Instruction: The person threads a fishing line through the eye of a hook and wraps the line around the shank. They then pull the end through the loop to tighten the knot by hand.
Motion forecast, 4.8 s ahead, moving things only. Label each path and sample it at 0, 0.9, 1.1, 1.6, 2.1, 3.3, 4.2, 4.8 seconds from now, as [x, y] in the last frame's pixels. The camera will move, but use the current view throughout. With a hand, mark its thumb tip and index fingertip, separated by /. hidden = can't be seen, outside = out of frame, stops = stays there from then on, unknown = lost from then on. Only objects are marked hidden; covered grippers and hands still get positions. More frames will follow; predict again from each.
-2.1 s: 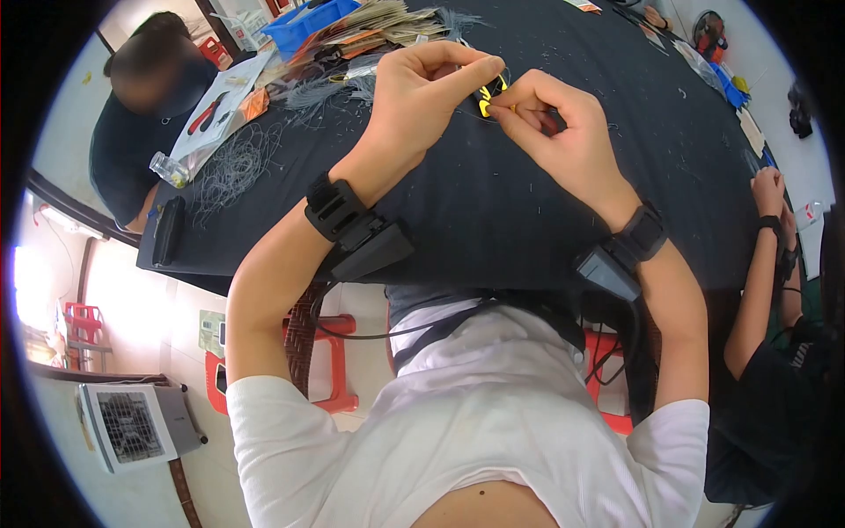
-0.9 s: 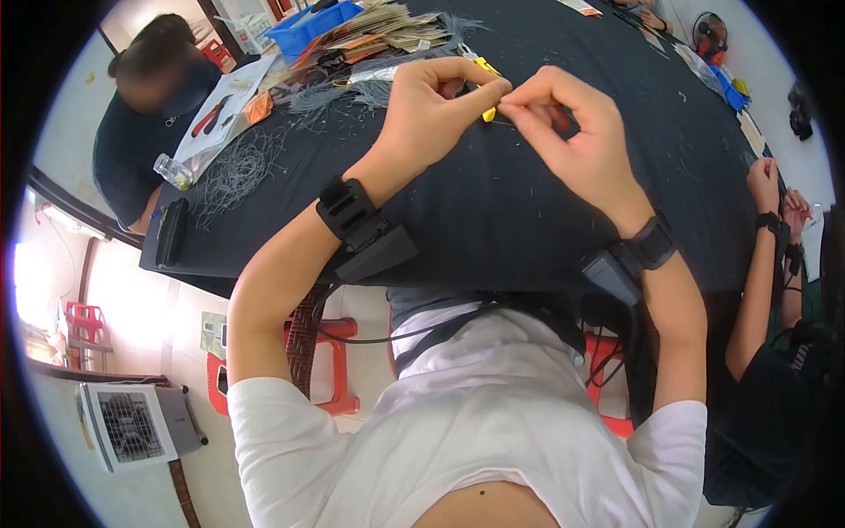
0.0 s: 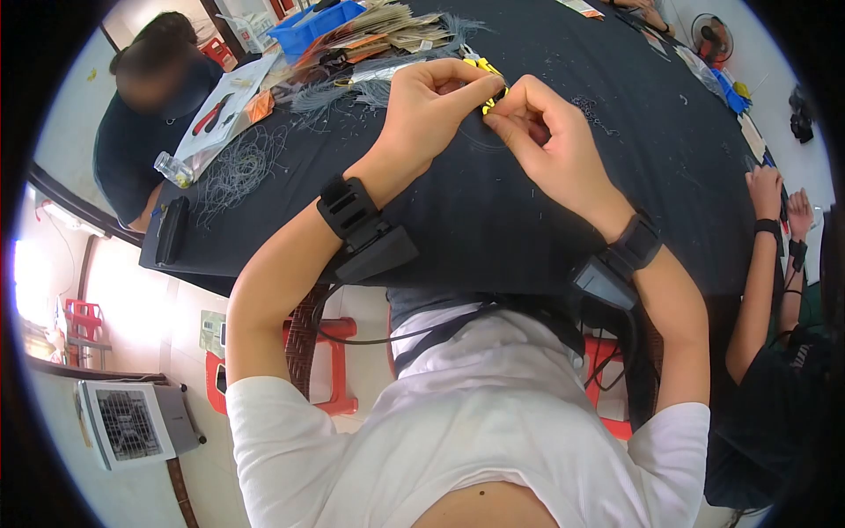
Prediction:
thin gray fishing line: [486, 143] [477, 160] [468, 162] [477, 144] [484, 157] [527, 82] [486, 127] [486, 130]
small dark fishing hook: hidden [514, 100] [507, 82] [502, 72] [507, 80] [516, 78] [507, 65] [510, 66]
left hand: [495, 86]/[495, 84] [500, 89]/[506, 90] [491, 76]/[498, 79] [482, 63]/[495, 65] [500, 72]/[500, 72] [503, 69]/[510, 72] [494, 60]/[500, 60] [496, 62]/[502, 62]
right hand: [497, 122]/[506, 116] [505, 112]/[502, 120] [499, 119]/[495, 128] [508, 120]/[509, 131] [493, 131]/[498, 138] [531, 120]/[534, 123] [533, 161]/[552, 162] [539, 161]/[559, 166]

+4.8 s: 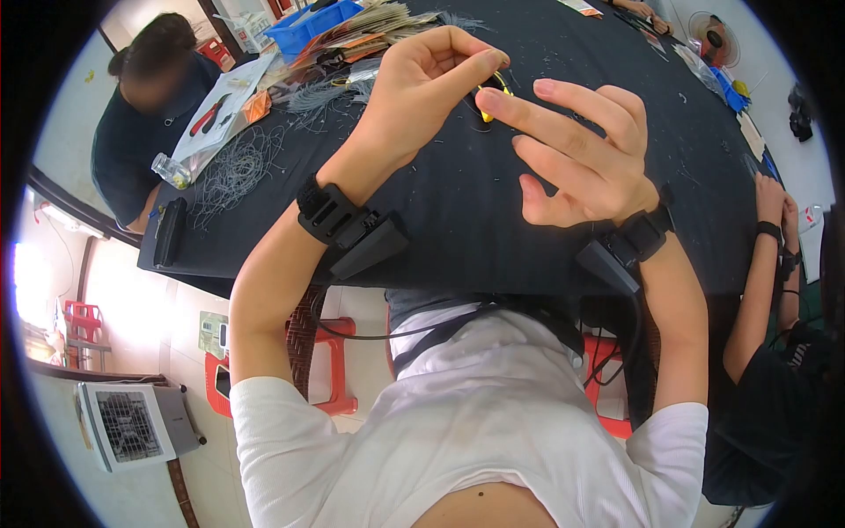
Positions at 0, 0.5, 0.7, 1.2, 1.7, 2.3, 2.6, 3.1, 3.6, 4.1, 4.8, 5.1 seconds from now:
thin gray fishing line: [483, 129] [484, 130] [487, 129] [504, 88] [485, 98] [408, 67] [401, 70] [417, 61] [495, 170] [504, 160] [512, 21] [625, 11]
small dark fishing hook: [507, 65] [507, 65] [506, 65] [505, 85] [500, 112] [500, 128] [497, 126] [488, 119] [524, 61] [527, 70] hidden hidden
left hand: [493, 61]/[499, 61] [494, 62]/[497, 61] [495, 63]/[497, 60] [498, 77]/[496, 72] [456, 55]/[450, 45] [319, 18]/[306, 16] [299, 24]/[285, 23] outside/[340, 1] [499, 61]/[516, 48] [507, 69]/[518, 43] [430, 27]/[439, 17] [462, 51]/[477, 51]
right hand: [537, 161]/[557, 166] [549, 133]/[564, 137] [545, 84]/[542, 79] [518, 100]/[516, 96] [510, 125]/[518, 124] [510, 140]/[521, 139] [509, 140]/[520, 141] [501, 125]/[507, 125] [550, 80]/[517, 72] [551, 81]/[529, 76] [578, 24]/[571, 28] outside

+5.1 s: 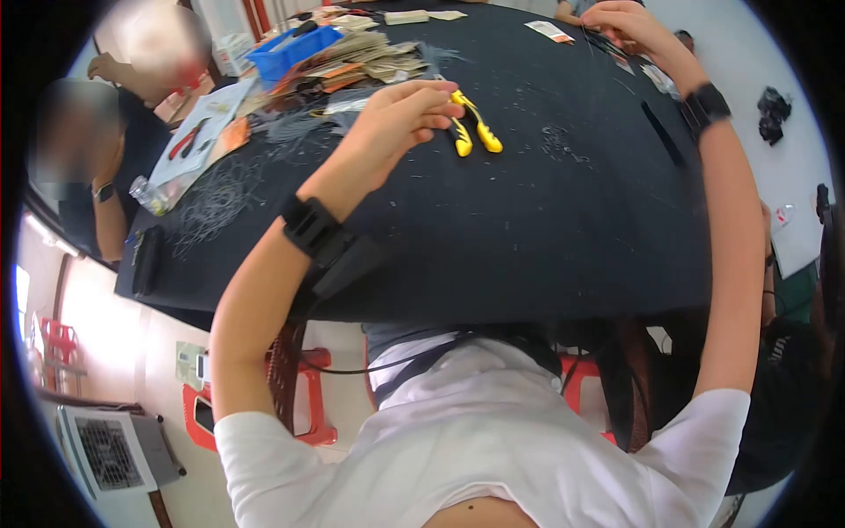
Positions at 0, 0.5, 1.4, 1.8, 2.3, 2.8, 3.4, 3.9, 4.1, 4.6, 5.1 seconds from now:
thin gray fishing line: hidden hidden hidden hidden hidden hidden hidden [660, 194] [660, 194] [654, 189] [622, 184]
left hand: [445, 88]/[458, 87] [447, 88]/[456, 76] [500, 134]/[517, 118] [489, 143]/[488, 132] [482, 143]/[486, 126] [472, 91]/[473, 79] [471, 138]/[469, 133] [468, 149]/[460, 148] [467, 149]/[464, 153] [466, 154]/[462, 151] [476, 86]/[489, 78]
right hand: [594, 23]/[592, 27] [525, 66]/[524, 48] [547, 173]/[541, 162] [539, 184]/[532, 170] [528, 189]/[522, 174] [555, 175]/[521, 147] [599, 151]/[598, 146] [656, 152]/[657, 156] [678, 189]/[680, 191] [656, 182]/[655, 180] [601, 45]/[583, 34]

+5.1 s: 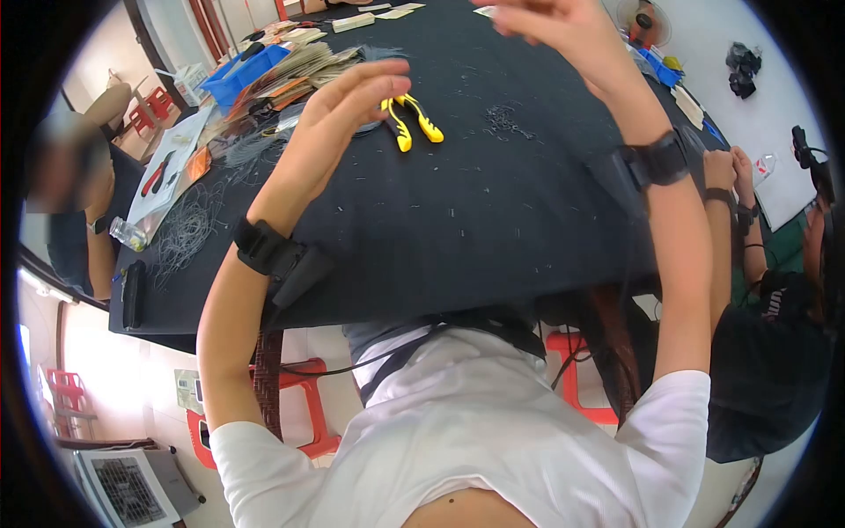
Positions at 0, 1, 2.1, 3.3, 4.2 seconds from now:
thin gray fishing line: [573, 153] [411, 169] [456, 159] [417, 166] [427, 161]
left hand: [382, 85]/[403, 73] [413, 137]/[418, 143] [430, 158]/[434, 166] [421, 144]/[428, 151] [417, 135]/[424, 139]
right hand: [507, 14]/[489, 8] [435, 119]/[428, 118] [496, 123]/[497, 120] [439, 155]/[442, 146] [438, 131]/[432, 126]

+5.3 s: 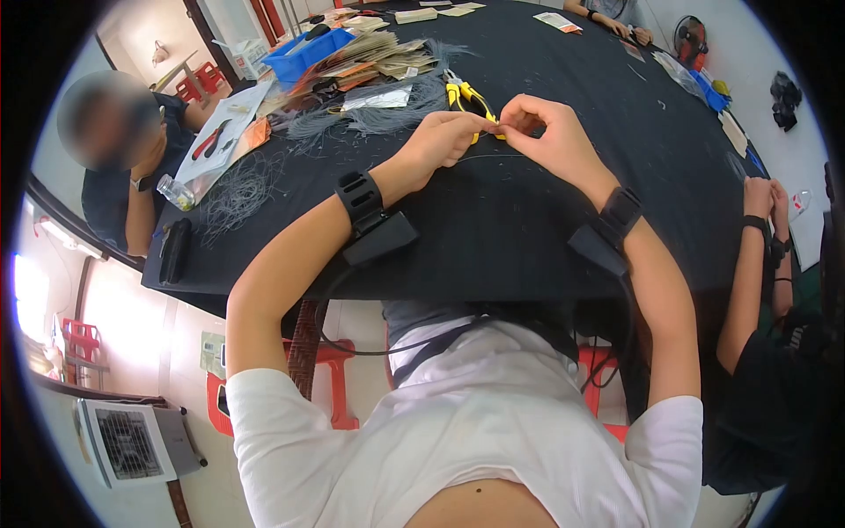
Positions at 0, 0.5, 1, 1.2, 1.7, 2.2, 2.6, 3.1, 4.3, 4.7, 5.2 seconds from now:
thin gray fishing line: [486, 156] [481, 157] [483, 157] [482, 158] [481, 158] [479, 158] [480, 158] [481, 158] [481, 156] [475, 119] [529, 99]
left hand: [481, 125]/[496, 131] [490, 128]/[492, 135] [487, 125]/[488, 128] [487, 125]/[487, 127] [487, 127]/[487, 130] [486, 125]/[487, 126] [488, 126]/[489, 128] [491, 128]/[492, 129] [478, 113]/[478, 118] [477, 76]/[488, 83] [486, 106]/[489, 110]
right hand: [507, 130]/[507, 127] [506, 133]/[505, 129] [503, 129]/[502, 127] [504, 131]/[500, 126] [505, 137]/[502, 131] [504, 134]/[503, 128] [504, 134]/[504, 129] [505, 137]/[508, 131] [507, 127]/[502, 119] [479, 148]/[475, 149] [581, 73]/[575, 65]

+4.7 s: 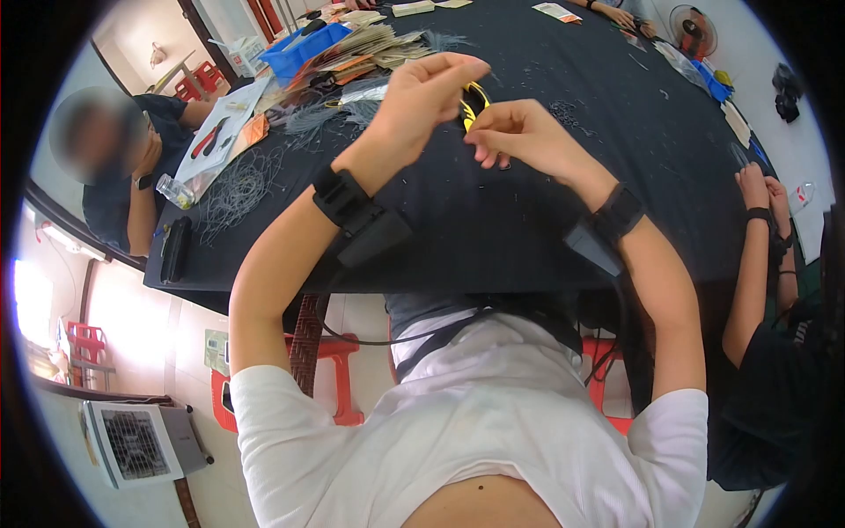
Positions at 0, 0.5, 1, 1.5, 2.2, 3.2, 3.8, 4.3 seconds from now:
thin gray fishing line: [473, 108] [528, 88] [530, 96] [495, 104] [481, 138] [479, 157] [475, 151] [471, 154]
small dark fishing hook: [497, 106] [494, 102] hidden hidden [494, 98] [487, 103] [480, 94] [479, 90]
left hand: [473, 65]/[485, 71] [484, 95]/[487, 99] [487, 115]/[489, 118] [478, 102]/[481, 96] [482, 99]/[484, 91] [478, 104]/[480, 101] [473, 92]/[473, 91] [467, 88]/[470, 89]
right hand: [478, 137]/[473, 139] [581, 61]/[574, 53] [578, 56]/[574, 43] [516, 91]/[507, 75] [509, 101]/[509, 89] [499, 109]/[488, 105] [482, 125]/[476, 125] [482, 127]/[475, 127]

